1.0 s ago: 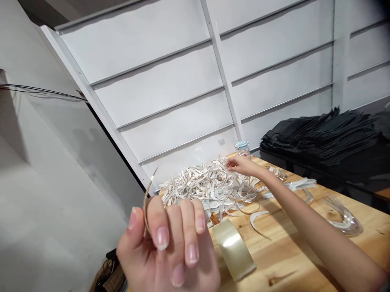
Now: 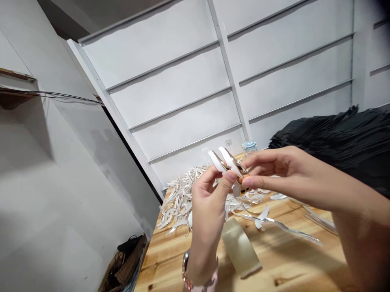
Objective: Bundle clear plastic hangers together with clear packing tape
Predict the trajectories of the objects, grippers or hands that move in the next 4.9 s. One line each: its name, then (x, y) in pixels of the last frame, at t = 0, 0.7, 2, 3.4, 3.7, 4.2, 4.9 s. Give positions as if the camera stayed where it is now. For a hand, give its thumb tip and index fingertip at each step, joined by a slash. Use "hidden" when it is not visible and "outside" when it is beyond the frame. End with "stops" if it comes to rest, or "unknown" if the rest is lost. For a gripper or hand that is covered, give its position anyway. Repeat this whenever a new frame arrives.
bunch of curved clear plastic hangers with white ends: (230, 169) (253, 125) (248, 132) (227, 150) (224, 157) (223, 158) (221, 165)
left hand: (233, 171)/(235, 162) (200, 174)/(203, 176) (200, 182)/(199, 180) (235, 197)/(240, 179) (224, 165)/(234, 166) (225, 169)/(231, 161) (225, 165)/(231, 162)
right hand: (243, 185)/(229, 174) (258, 149)/(254, 150) (252, 157)/(247, 153) (229, 165)/(233, 171) (231, 179)/(216, 173) (234, 175)/(216, 179) (225, 162)/(223, 180)

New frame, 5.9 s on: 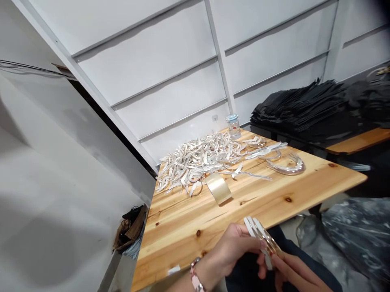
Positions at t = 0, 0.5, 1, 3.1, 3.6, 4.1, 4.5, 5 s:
roll of clear packing tape: (219, 188) (219, 188) (214, 187) (235, 199) (210, 187) (177, 174) (167, 177) (179, 185)
bunch of curved clear plastic hangers with white ends: (262, 238) (252, 232) (242, 233) hidden hidden hidden (227, 199) (227, 200)
left hand: (273, 240)/(278, 258) (214, 180)/(219, 184) (207, 178)/(215, 178) (246, 209)/(257, 213) (204, 182)/(219, 183) (160, 167)/(168, 162) (151, 168)/(157, 164) (168, 168)/(168, 165)

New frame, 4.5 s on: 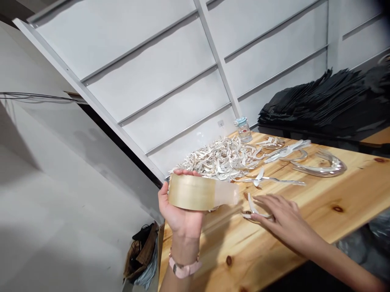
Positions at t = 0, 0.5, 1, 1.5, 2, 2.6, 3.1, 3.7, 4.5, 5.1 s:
roll of clear packing tape: (192, 192) (209, 200) (217, 198) (223, 195) (208, 189) (246, 210) (256, 208) (254, 174) (246, 198) (247, 210)
left hand: (169, 182)/(175, 176) (187, 180)/(188, 176) (195, 176)/(200, 177) (203, 177)/(210, 176) (191, 177)/(197, 172) (212, 178)/(231, 185) (211, 168)/(242, 195) (259, 182)/(261, 174) (211, 166)/(211, 169) (228, 179)/(229, 182)
right hand: (254, 215)/(252, 203) (240, 195)/(235, 173) (239, 174)/(233, 177) (254, 176)/(242, 171) (256, 259)/(251, 255) (252, 183)/(242, 192) (271, 206)/(260, 202) (253, 193)/(249, 176) (263, 209)/(253, 213) (260, 220)/(259, 224)

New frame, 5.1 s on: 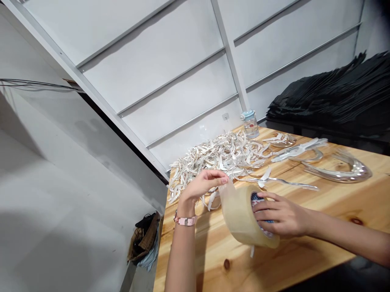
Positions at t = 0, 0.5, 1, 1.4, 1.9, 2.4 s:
roll of clear packing tape: (250, 216) (251, 220) (251, 221) (251, 223) (250, 223) (251, 228)
left hand: (230, 181)/(231, 184) (238, 187)/(236, 186) (238, 196)/(236, 185) (240, 201)/(236, 191) (234, 194)/(232, 193) (245, 198)/(245, 185)
right hand: (264, 228)/(261, 230) (262, 229)/(262, 232) (262, 230)/(262, 233) (263, 232)/(264, 233) (264, 232)/(263, 233) (262, 240)/(265, 241)

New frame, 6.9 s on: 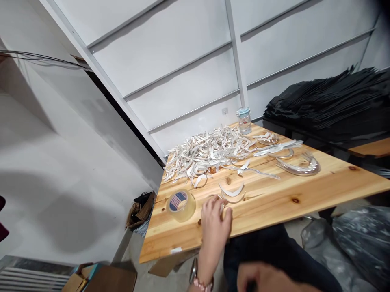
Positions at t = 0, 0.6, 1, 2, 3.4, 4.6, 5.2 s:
bunch of curved clear plastic hangers with white ends: (232, 193) (230, 197) (233, 200) (235, 205) (240, 219) (253, 223) (252, 227)
left hand: (226, 208)/(226, 202) (228, 209)/(231, 206) (225, 216)/(226, 198) (230, 212)/(234, 211) (247, 224)/(249, 220) (239, 220)/(240, 221) (253, 241)/(254, 245)
right hand: (245, 280)/(231, 269) (233, 199)/(231, 195) (238, 187)/(233, 187) (237, 191)/(234, 193) (252, 234)/(239, 228) unknown

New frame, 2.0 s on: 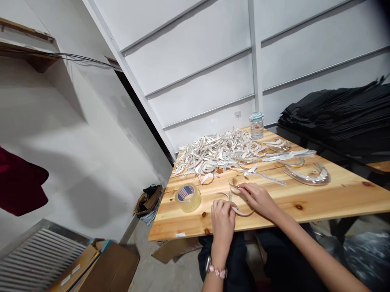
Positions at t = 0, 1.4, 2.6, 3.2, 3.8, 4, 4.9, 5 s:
bunch of curved clear plastic hangers with white ends: (238, 203) (240, 214) (252, 221) (252, 225) (254, 223) (252, 222) (252, 231) (249, 230)
left hand: (232, 209)/(237, 209) (247, 218)/(249, 216) (240, 216)/(241, 218) (251, 237)/(252, 242) (255, 236)/(252, 241) (254, 234)/(249, 236) (255, 230)/(270, 243) (252, 232)/(265, 248)
right hand: (241, 190)/(238, 193) (250, 226)/(239, 221) unknown

